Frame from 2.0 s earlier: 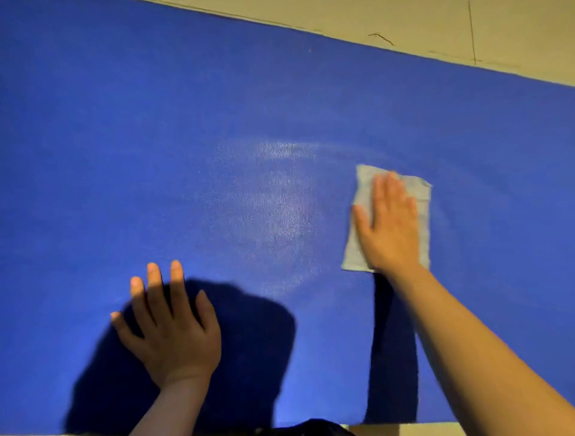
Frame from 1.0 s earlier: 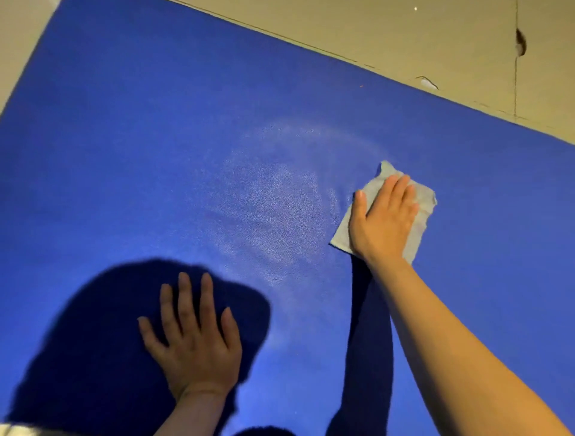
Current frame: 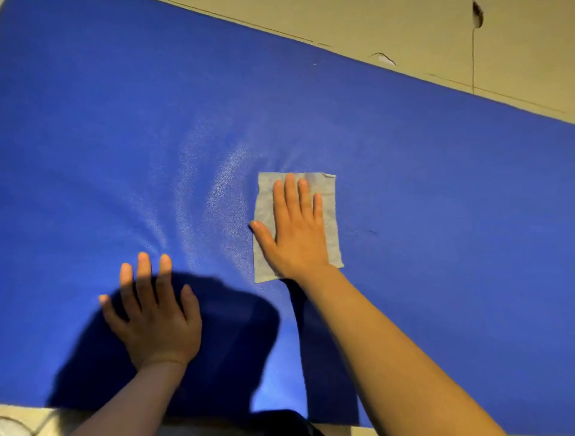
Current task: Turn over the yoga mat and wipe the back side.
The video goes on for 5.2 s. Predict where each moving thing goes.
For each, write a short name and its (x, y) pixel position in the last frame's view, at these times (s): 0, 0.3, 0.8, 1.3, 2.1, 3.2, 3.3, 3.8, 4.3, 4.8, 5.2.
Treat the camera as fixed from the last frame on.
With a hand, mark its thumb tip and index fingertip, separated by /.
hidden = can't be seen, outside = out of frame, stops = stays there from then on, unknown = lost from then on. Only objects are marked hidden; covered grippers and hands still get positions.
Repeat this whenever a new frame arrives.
light gray cleaning wipe: (296, 226) (364, 240) (417, 212) (259, 116) (262, 83) (375, 89) (410, 106) (283, 108) (431, 121) (426, 171) (306, 71)
left hand: (180, 286)/(158, 260) (190, 285)/(158, 263) (242, 186)/(225, 157) (237, 186)/(223, 162) (239, 183)/(225, 153) (236, 183)/(223, 153) (236, 184)/(221, 154) (237, 183)/(221, 159) (238, 182)/(221, 156) (239, 181)/(220, 157) (237, 185)/(221, 161)
right hand: (257, 219)/(281, 181) (346, 231)/(364, 200) (407, 196)/(420, 179) (235, 108)/(248, 72) (237, 74)/(253, 40) (349, 78)/(372, 55) (386, 91)/(414, 75) (256, 109)/(267, 72) (412, 108)/(440, 95) (415, 156)/(433, 143) (293, 51)/(315, 31)

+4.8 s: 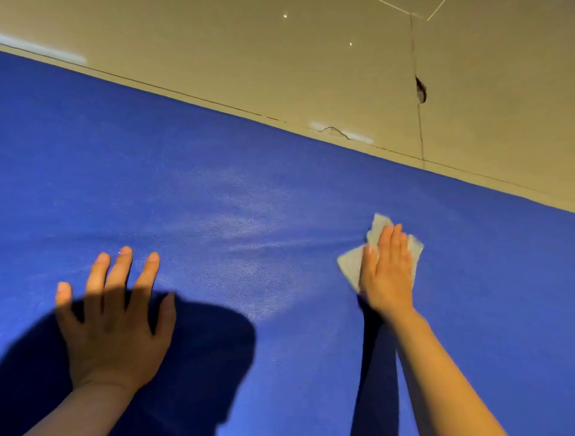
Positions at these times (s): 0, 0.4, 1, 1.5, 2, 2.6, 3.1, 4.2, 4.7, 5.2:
light gray cleaning wipe: (381, 257) (251, 148) (396, 206) (182, 188) (385, 270) (230, 292) (336, 351) outside outside outside
left hand: (163, 292)/(141, 258) (160, 296)/(142, 261) (163, 293)/(145, 258) (159, 294)/(141, 260) (160, 289)/(144, 256) outside/(134, 399) outside outside outside outside
right hand: (369, 244)/(386, 224) (235, 129)/(260, 108) (389, 191)/(409, 188) (159, 197)/(158, 161) (370, 258)/(394, 247) (197, 312)/(208, 258) (301, 347)/(332, 314) outside outside outside

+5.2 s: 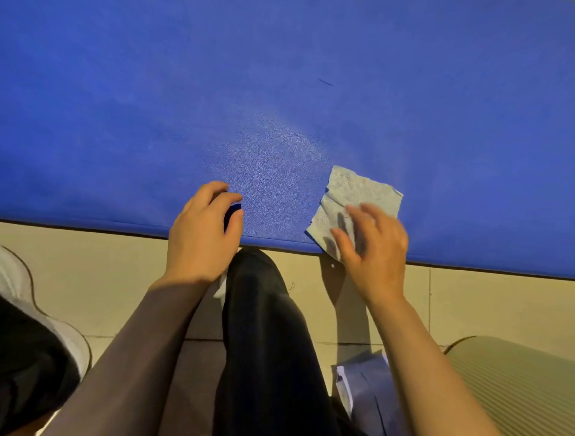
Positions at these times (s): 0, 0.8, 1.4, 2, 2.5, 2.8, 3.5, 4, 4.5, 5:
light gray cleaning wipe: (355, 214) (300, 202) (199, 179) (289, 191) (84, 172) (300, 214) (207, 159) (315, 180) (174, 87) (328, 139)
left hand: (234, 210)/(234, 196) (278, 183)/(278, 169) (223, 169)/(205, 131) (322, 205)/(323, 173) (120, 149)/(85, 124) (335, 226)/(332, 195) (240, 137)/(213, 111) (342, 182)/(347, 159) (197, 74)/(180, 48) (350, 140)/(351, 118)
right hand: (335, 225)/(348, 205) (337, 178)/(343, 156) (385, 208)/(399, 188) (382, 209)/(399, 188) (378, 208)/(395, 186) (375, 207)/(395, 184) (386, 202)/(395, 182) (401, 189)/(409, 173) (394, 159)/(412, 145) (399, 163)/(416, 148)

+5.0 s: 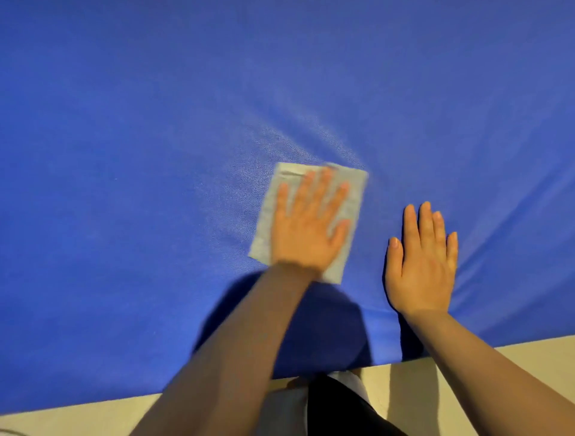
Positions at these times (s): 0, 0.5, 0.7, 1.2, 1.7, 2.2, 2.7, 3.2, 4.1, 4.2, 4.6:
light gray cleaning wipe: (310, 221) (186, 219) (277, 202) (158, 198) (145, 193) (193, 139) (133, 149) (328, 187) (213, 87) (260, 96) (49, 33)
left hand: (335, 220)/(332, 189) (209, 197)/(178, 176) (315, 199)/(297, 168) (198, 181)/(168, 150) (188, 188)/(175, 152) (230, 125)/(199, 93) (173, 139)/(157, 107) (354, 189)/(362, 164) (244, 69)/(229, 35) (293, 84)/(289, 50) (69, 11)/outside
right hand: (398, 238)/(415, 208) (393, 238)/(413, 208) (396, 237)/(415, 205) (390, 237)/(411, 209) (305, 220)/(320, 188) (303, 222)/(319, 188) (303, 221)/(316, 190) (416, 150)/(424, 129) (312, 141)/(334, 119) stops

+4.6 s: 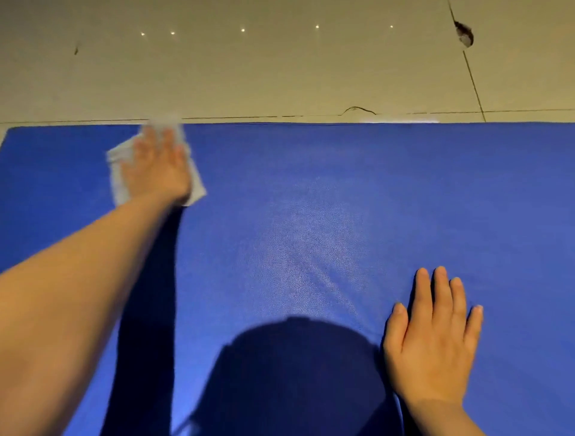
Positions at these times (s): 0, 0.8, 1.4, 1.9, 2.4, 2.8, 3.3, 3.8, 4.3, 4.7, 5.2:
light gray cleaning wipe: (155, 167) (240, 154) (334, 210) (310, 300) (433, 262) (284, 174) (422, 165) (451, 171) (264, 175) (458, 290) (239, 263)
left hand: (178, 151)/(162, 128) (290, 151)/(265, 118) (362, 204)/(367, 174) (347, 293)/(325, 260) (477, 264)/(480, 230) (312, 161)/(299, 137) (458, 158)/(454, 130) (488, 165)/(486, 138) (291, 169)/(278, 144) (505, 313)/(491, 281) (277, 271)/(258, 236)
right hand: (406, 307)/(431, 276) (403, 305)/(429, 274) (404, 305)/(427, 275) (440, 299)/(440, 265) (570, 352)/outside (569, 353)/outside (571, 352)/outside (571, 353)/outside (568, 350)/outside (566, 350)/outside (563, 350)/outside

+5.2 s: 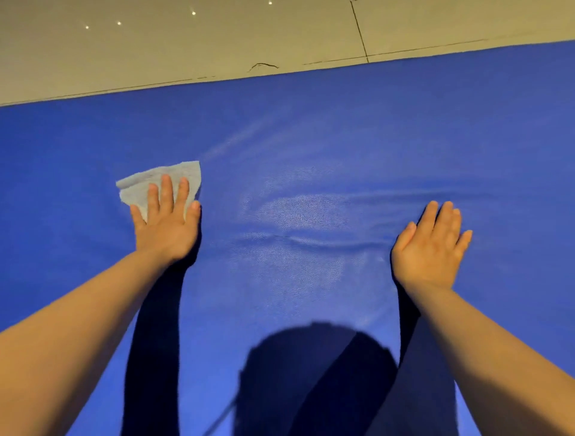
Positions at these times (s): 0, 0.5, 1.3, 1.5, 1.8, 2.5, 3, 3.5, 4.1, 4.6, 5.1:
light gray cleaning wipe: (162, 200) (265, 226) (327, 314) (263, 305) (203, 324) (275, 390) (273, 419) (287, 428) hidden outside outside
blue padded yoga mat: (283, 237) (283, 237) (283, 237) (283, 237) (283, 237) (283, 237) (300, 234) (315, 241) (76, 188) (69, 266) (42, 267)
left hand: (195, 203)/(178, 179) (287, 236)/(285, 206) (359, 346)/(357, 298) (290, 321)/(280, 283) (244, 335)/(223, 298) outside/(303, 387) outside/(311, 417) outside/(354, 408) unknown
right hand: (415, 227)/(437, 208) (358, 295)/(376, 266) (370, 404)/(376, 357) (381, 434)/(388, 372) (371, 425)/(380, 377) outside/(410, 403) outside/(397, 378) outside/(450, 418) unknown

